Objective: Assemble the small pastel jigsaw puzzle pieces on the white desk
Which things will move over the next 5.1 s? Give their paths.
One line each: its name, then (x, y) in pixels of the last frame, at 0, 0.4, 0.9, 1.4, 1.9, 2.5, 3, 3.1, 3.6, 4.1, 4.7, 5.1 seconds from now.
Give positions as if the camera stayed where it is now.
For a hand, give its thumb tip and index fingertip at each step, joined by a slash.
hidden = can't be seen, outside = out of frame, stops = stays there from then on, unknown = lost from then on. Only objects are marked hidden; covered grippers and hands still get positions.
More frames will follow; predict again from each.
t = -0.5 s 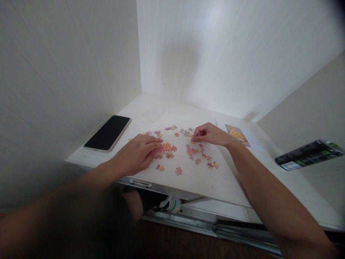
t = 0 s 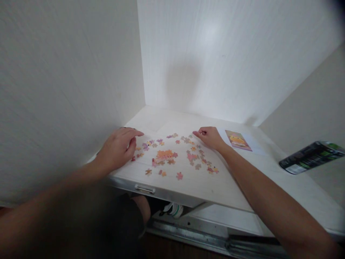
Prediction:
tan-brown puzzle piece: (149, 172) (149, 172) (149, 172) (149, 172) (149, 172) (166, 156) (168, 153) (168, 152) (165, 161) (165, 162) (162, 163) (162, 163)
left hand: (136, 140)/(143, 136) (130, 142)/(137, 141) (135, 158)/(140, 151) (141, 162)/(146, 159) (149, 172)/(154, 173) (163, 151)/(162, 153) (169, 151)/(168, 156) (167, 150)/(166, 154) (163, 163)/(170, 159) (162, 165)/(169, 159) (139, 148)/(145, 145) (135, 149)/(140, 148)
right hand: (194, 132)/(200, 138) (194, 130)/(201, 139) (193, 132)/(199, 139) (192, 132)/(199, 140) (192, 132)/(199, 140) (171, 156)/(168, 147) (171, 158)/(165, 152) (171, 158)/(166, 152) (169, 165)/(166, 165) (169, 166)/(166, 167) (177, 153)/(169, 152) (179, 161)/(170, 164)

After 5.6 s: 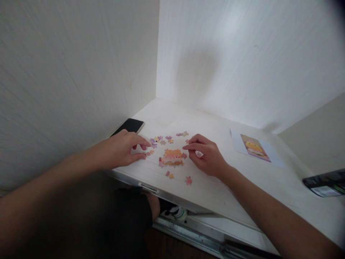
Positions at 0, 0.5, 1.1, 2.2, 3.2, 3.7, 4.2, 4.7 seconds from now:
pink puzzle piece: (189, 180) (189, 180) (189, 180) (189, 180) (189, 180) (190, 182) (191, 183) (185, 154)
left hand: (144, 155)/(149, 149) (149, 153)/(154, 150) (153, 153)/(154, 155) (154, 152)/(159, 153) (163, 172)/(166, 175) (192, 181)/(194, 177) (189, 183)/(200, 179) (186, 152)/(178, 143)
right hand: (190, 151)/(182, 150) (210, 129)/(208, 127) (209, 131)/(209, 139) (208, 146)/(214, 149) (206, 145)/(211, 148) (206, 145)/(210, 148) (206, 140)/(210, 144) (192, 151)/(188, 152)

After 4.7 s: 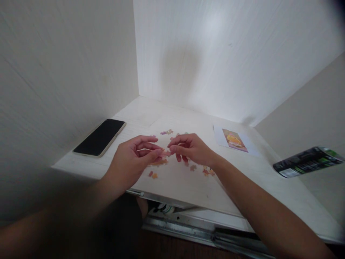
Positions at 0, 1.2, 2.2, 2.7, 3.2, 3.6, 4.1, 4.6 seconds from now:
pink puzzle piece: (165, 153) (166, 152) (168, 158) (167, 159) (167, 161) (167, 161) (168, 162) (168, 159)
left hand: (165, 150)/(158, 142) (154, 166)/(163, 159) (154, 165)/(160, 162) (154, 165)/(160, 162) (155, 164)/(161, 161) (155, 165)/(163, 162) (152, 165)/(168, 163) (152, 165)/(167, 163)
right hand: (171, 149)/(169, 150) (168, 154)/(169, 153) (172, 161)/(171, 161) (172, 163)/(169, 160) (170, 165)/(170, 162) (170, 164)/(171, 161) (170, 164)/(169, 158) (172, 160)/(169, 157)

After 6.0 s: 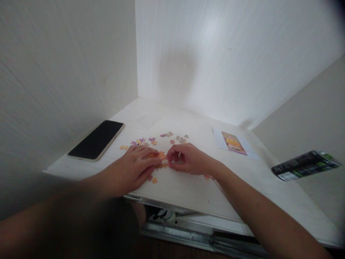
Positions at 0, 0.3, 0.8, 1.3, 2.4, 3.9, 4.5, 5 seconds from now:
left hand: (153, 168)/(164, 166) (152, 169)/(162, 165) (152, 168)/(162, 165) (153, 168)/(162, 165) (154, 169)/(163, 165) (154, 165)/(155, 157) (125, 150)/(129, 142) (126, 149)/(131, 145)
right hand: (172, 165)/(169, 161) (174, 166)/(169, 162) (174, 164)/(171, 162) (174, 163)/(172, 161) (173, 166)/(168, 168) (181, 142)/(176, 141) (195, 126)/(194, 129) (189, 133)/(188, 132)

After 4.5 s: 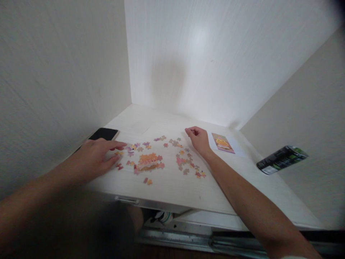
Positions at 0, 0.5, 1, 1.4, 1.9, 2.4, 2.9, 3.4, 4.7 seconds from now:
yellow puzzle piece: (119, 153) (119, 153) (119, 153) (120, 153) (130, 153) (149, 165) (150, 165) (155, 162) (154, 158)
left hand: (120, 155)/(125, 148) (122, 155)/(126, 150) (115, 148)/(121, 141) (118, 152)/(125, 147) (130, 155)/(131, 148) (148, 165)/(147, 155) (150, 165)/(149, 153) (143, 155)/(143, 149) (156, 160)/(154, 158)
right hand: (186, 129)/(185, 132) (181, 136)/(180, 136) (181, 137)/(179, 137) (180, 137)/(179, 138) (177, 137)/(176, 138) (158, 165)/(153, 158) (157, 169)/(153, 170) (160, 163)/(156, 163) (159, 162)/(156, 161)

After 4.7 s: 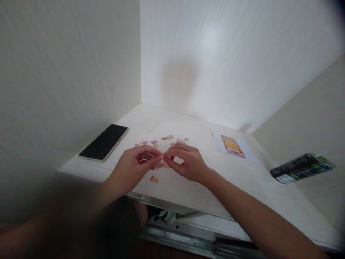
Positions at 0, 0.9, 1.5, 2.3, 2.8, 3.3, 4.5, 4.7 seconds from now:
yellow puzzle piece: (162, 157) (130, 146) hidden hidden hidden hidden hidden hidden
left hand: (164, 158)/(161, 156) (131, 146)/(131, 147) (128, 149)/(128, 150) (138, 160)/(140, 162) (138, 158)/(139, 159) (137, 158)/(136, 159) (140, 159)/(141, 157) (140, 159)/(141, 157)
right hand: (167, 161)/(163, 159) (179, 143)/(176, 139) (179, 142)/(177, 139) (180, 142)/(178, 140) (180, 142)/(178, 140) (180, 142)/(178, 140) (190, 153)/(188, 151) (191, 149)/(188, 147)

